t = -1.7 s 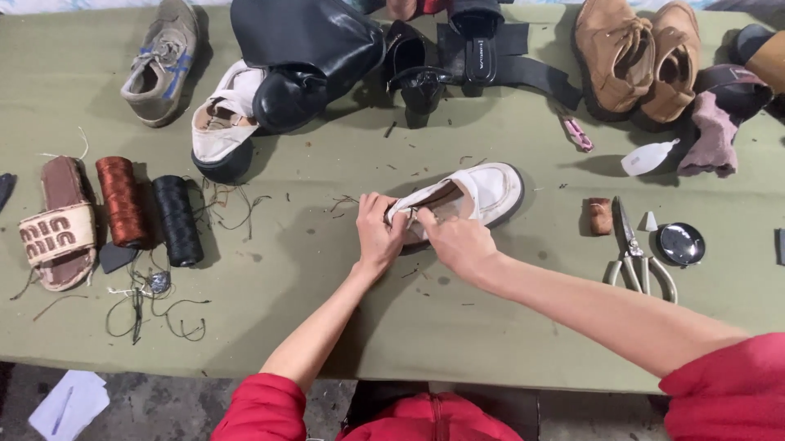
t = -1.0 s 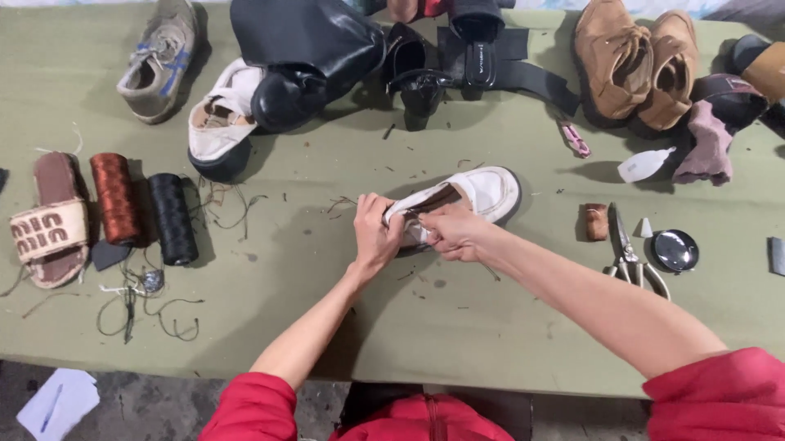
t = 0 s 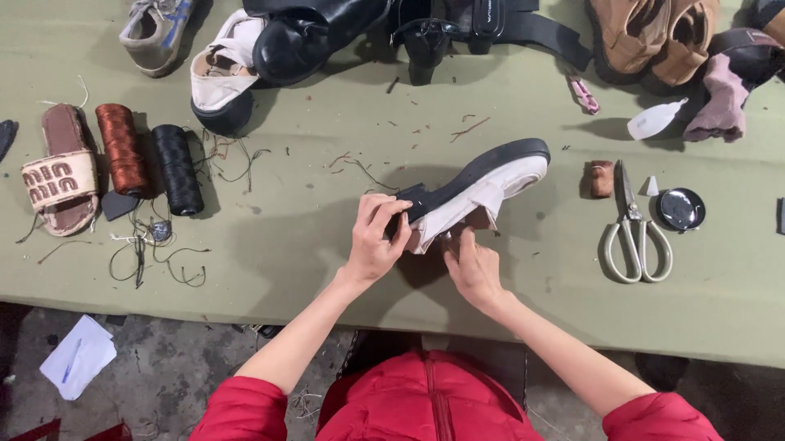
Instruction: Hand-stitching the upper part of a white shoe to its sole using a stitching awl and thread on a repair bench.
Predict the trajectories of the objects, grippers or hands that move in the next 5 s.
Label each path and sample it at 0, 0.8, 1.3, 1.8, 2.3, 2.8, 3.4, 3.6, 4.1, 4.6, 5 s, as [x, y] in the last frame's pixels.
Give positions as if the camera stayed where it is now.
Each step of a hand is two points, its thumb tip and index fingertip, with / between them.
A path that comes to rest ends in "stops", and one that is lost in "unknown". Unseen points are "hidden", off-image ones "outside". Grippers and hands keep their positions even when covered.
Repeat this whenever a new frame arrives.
white loafer with black sole: [472, 194] [472, 190] [453, 155] [466, 171] [456, 156] [459, 154] [459, 134] [460, 130] [458, 129] [458, 128] [456, 143]
stitching awl: [448, 239] [443, 233] [415, 198] [418, 209] [419, 196] [417, 194] [423, 173] [417, 171] [412, 163] [413, 164] [417, 182]
left hand: [401, 214]/[409, 205] [413, 200]/[407, 177] [375, 154]/[388, 135] [380, 138]/[401, 138] [387, 145]/[398, 129] [402, 141]/[399, 121] [418, 149]/[395, 125] [407, 141]/[395, 125] [387, 137]/[396, 128] [387, 137]/[397, 127] [372, 134]/[388, 127]
right hand: [448, 252]/[462, 243] [443, 245]/[451, 234] [414, 204]/[420, 194] [421, 215]/[427, 195] [416, 204]/[426, 191] [413, 200]/[422, 189] [418, 179]/[420, 177] [419, 164]/[422, 189] [418, 164]/[413, 184] [415, 166]/[413, 179] [411, 182]/[416, 186]

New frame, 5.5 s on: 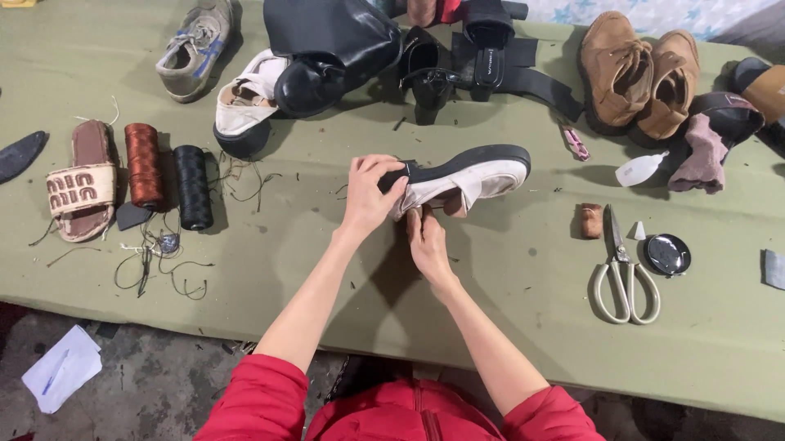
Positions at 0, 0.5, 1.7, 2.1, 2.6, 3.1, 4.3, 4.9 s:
stitching awl: [416, 212] [414, 215] [421, 208] [419, 206] [420, 205] [418, 202] [418, 203] [416, 193]
dark stitching thread: hidden hidden [348, 184] [398, 151] [389, 146] [384, 147] hidden [341, 184]
left hand: [404, 180]/[403, 169] [401, 171]/[400, 171] [406, 155]/[410, 152] [398, 153]/[396, 151] [371, 129]/[370, 136] [384, 144]/[380, 141] [397, 215]/[396, 155] [402, 186]/[395, 151]
right hand: [416, 208]/[413, 215] [421, 203]/[410, 215] [412, 208]/[425, 202] [413, 208]/[420, 212] [414, 207]/[420, 207] [413, 203]/[417, 212] [412, 205]/[419, 215] [416, 194]/[410, 207]

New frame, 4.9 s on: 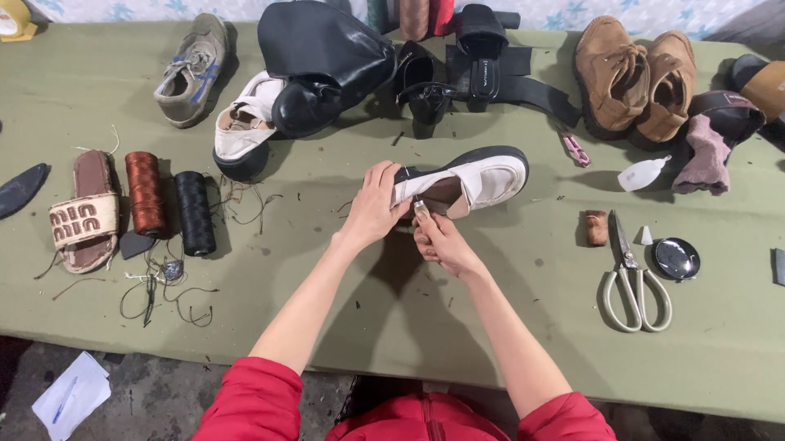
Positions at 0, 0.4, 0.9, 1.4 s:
right hand: [421, 211]/[416, 224] [418, 218]/[430, 224] [427, 220]/[425, 230] [428, 226]/[418, 237]

